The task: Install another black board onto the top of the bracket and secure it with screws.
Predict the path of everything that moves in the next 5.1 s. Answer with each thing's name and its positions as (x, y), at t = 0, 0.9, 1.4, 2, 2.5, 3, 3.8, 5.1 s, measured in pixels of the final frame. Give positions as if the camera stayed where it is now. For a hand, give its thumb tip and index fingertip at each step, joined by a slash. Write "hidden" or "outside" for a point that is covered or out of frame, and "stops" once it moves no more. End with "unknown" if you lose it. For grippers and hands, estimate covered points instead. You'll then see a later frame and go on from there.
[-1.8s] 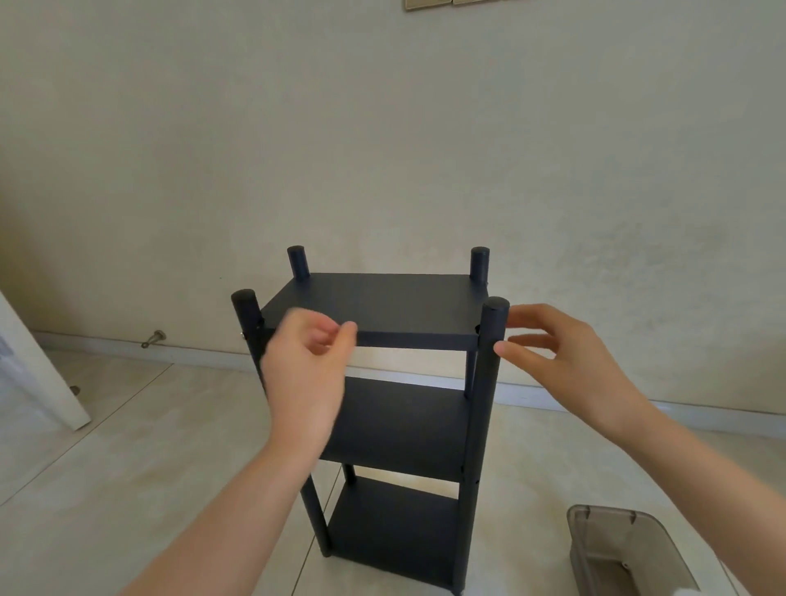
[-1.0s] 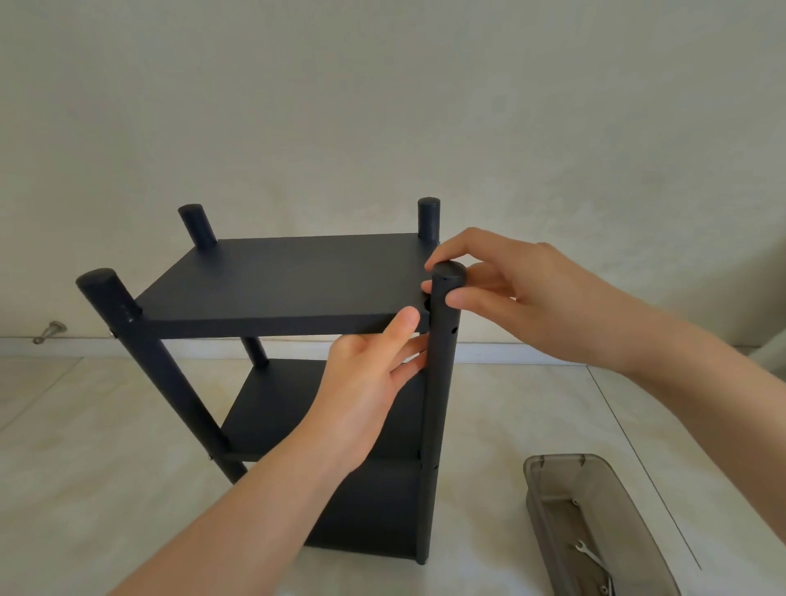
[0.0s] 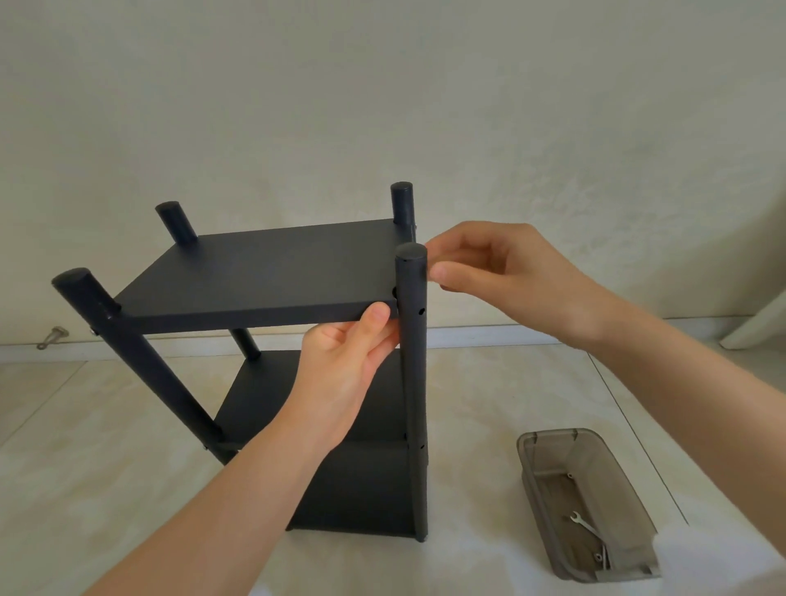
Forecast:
black three-tier shelf rack: (301, 375) (340, 374) (338, 380) (353, 378) (365, 373) (358, 374) (332, 390) (298, 375)
translucent gray plastic bin: (586, 505) (589, 499) (509, 529) (489, 531) stops
right hand: (430, 270)/(419, 263) (538, 516)/(544, 513) (463, 556)/(469, 533) (503, 551)/(505, 558) (492, 569)/(492, 545) (488, 567)/(492, 578) (499, 506)/(493, 502) (460, 315)/(431, 327)

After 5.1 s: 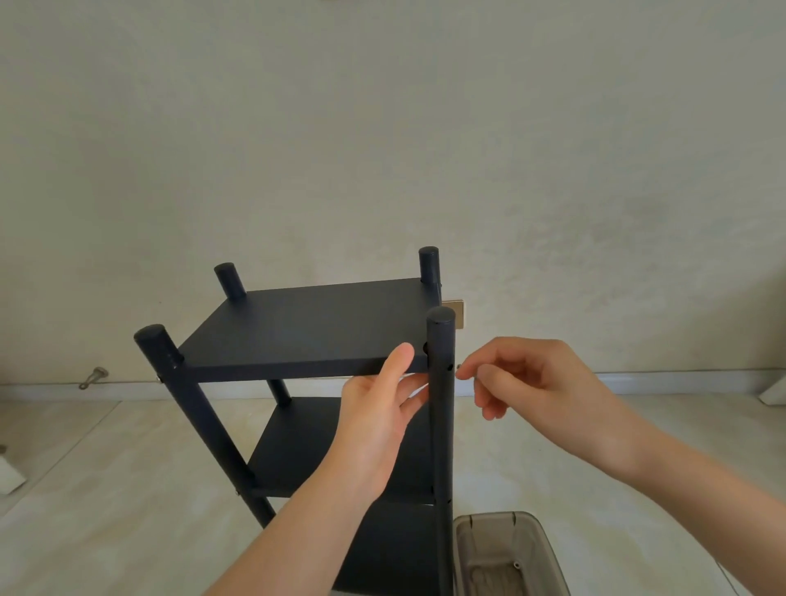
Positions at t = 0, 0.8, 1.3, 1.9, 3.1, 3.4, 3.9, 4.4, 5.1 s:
black three-tier shelf rack: (334, 424) (337, 429) (334, 432) (337, 432) (336, 435) (333, 437) (339, 445) (346, 445) (353, 446)
left hand: (411, 349)/(413, 361) (408, 345)/(409, 357) (408, 347)/(411, 371) (409, 344)/(431, 367) (414, 354)/(410, 364) (409, 359)/(409, 364) (393, 364)/(393, 357) (423, 374)/(399, 338) (458, 385)/(433, 334)
right hand: (485, 371)/(459, 383) (461, 390)/(467, 382) (454, 370)/(455, 371) (453, 373)/(455, 372) (438, 374)/(438, 320) (439, 385)/(422, 348) (426, 383)/(416, 341) (429, 385)/(414, 350) (439, 330)/(429, 343)

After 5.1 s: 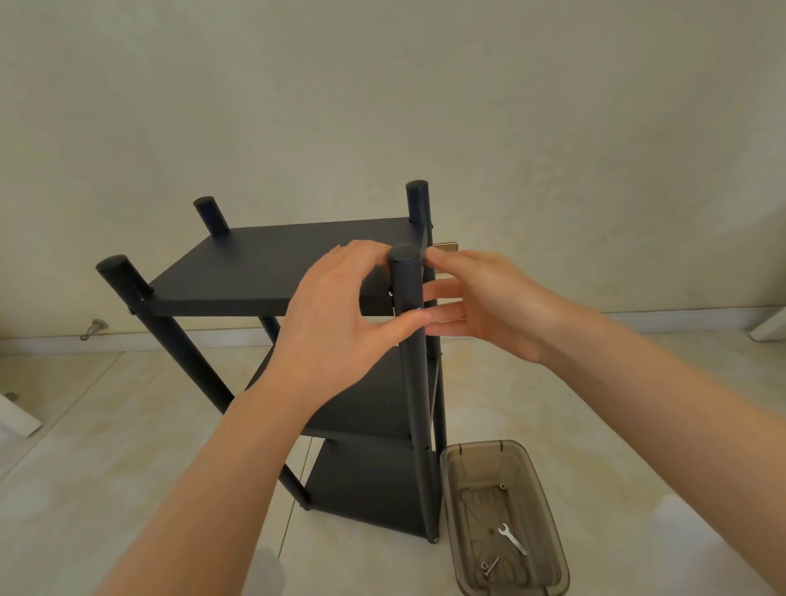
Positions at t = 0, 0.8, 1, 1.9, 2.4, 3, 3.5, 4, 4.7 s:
black three-tier shelf rack: (329, 369) (347, 369) (366, 367) hidden hidden (376, 343) (330, 373) (306, 386) (185, 419)
left hand: (436, 307)/(411, 256) (423, 307)/(409, 281) (421, 307)/(404, 282) unknown
right hand: (421, 257)/(412, 274) (448, 306)/(441, 333) (481, 407)/(486, 423) (492, 492)/(490, 487) unknown

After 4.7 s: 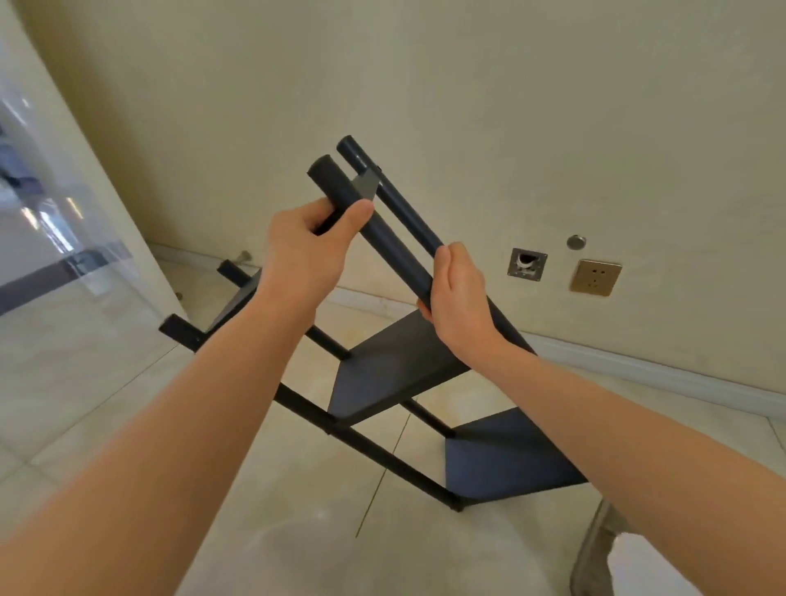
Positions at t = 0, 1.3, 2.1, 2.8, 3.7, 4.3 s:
black three-tier shelf rack: (393, 366) (359, 422) (343, 427) (333, 438) (344, 438) (348, 437)
silver screw: hidden (264, 495) (256, 500) (254, 516) (262, 530) (264, 532)
left hand: (370, 203)/(366, 212) (265, 495)/(266, 475) (269, 500)/(253, 499) (270, 524)/(260, 508) (272, 525)/(240, 507) (270, 516)/(247, 492)
right hand: (438, 258)/(433, 269) (322, 423)/(338, 440) (230, 398)/(246, 409) (226, 409)/(248, 418) (222, 415)/(242, 424) (224, 416)/(243, 426)

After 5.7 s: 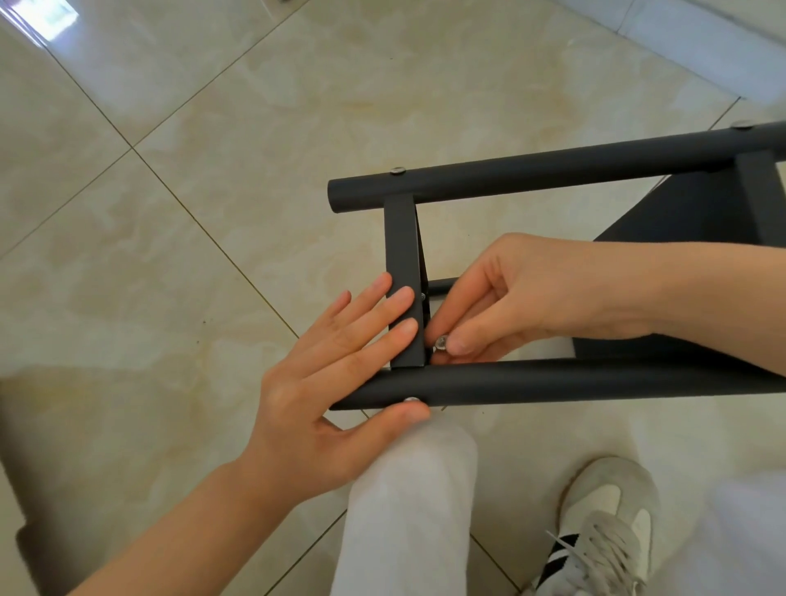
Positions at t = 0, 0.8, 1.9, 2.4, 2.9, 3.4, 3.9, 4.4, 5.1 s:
black three-tier shelf rack: (657, 276) (658, 276) (663, 275) (664, 275) (662, 278) (660, 275) (656, 276) (644, 275) (637, 278)
right hand: (447, 353)/(427, 349) (435, 354)/(414, 344) (412, 351)/(409, 361) (407, 362)/(419, 375) (404, 361)/(412, 377) (417, 358)/(413, 369) (413, 358)/(412, 375) (421, 359)/(409, 375) (411, 359)/(405, 376)

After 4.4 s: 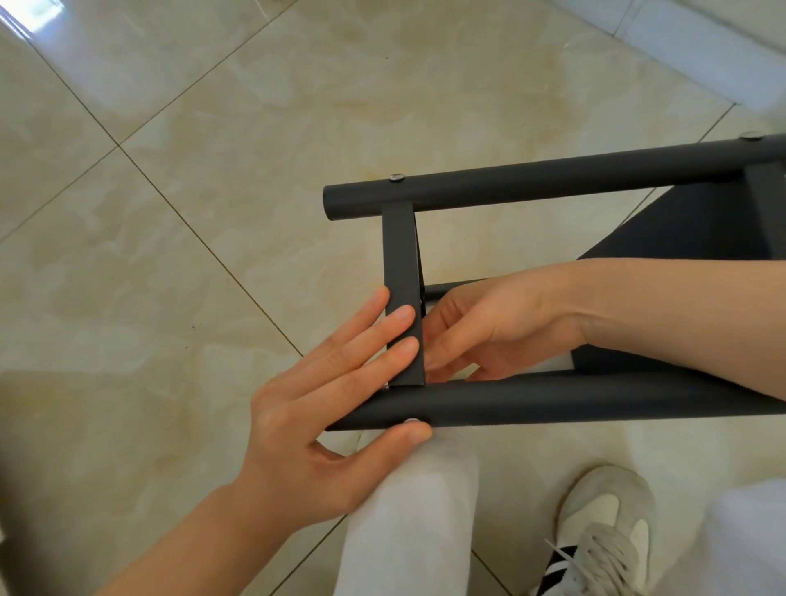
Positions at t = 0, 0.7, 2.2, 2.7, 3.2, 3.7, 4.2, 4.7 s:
black three-tier shelf rack: (657, 292) (650, 296) (668, 290) (674, 294) (671, 292) (680, 295) (680, 299) (687, 298)
silver screw: (411, 420) (412, 421) (412, 421) (410, 421) (412, 417) (411, 415) (415, 436) (416, 445)
left hand: (423, 396)/(394, 325) (423, 392)/(392, 324) (427, 403)/(400, 327) (424, 404)/(404, 330) (423, 414)/(375, 378) (423, 400)/(364, 365) (429, 413)/(414, 302) (433, 418)/(410, 323)
right hand: (420, 374)/(408, 391) (409, 373)/(403, 389) (442, 339)/(434, 343) (334, 172)/(360, 189) (339, 164)/(368, 185) (345, 173)/(371, 196) (337, 180)/(363, 204) (404, 274)/(420, 285)

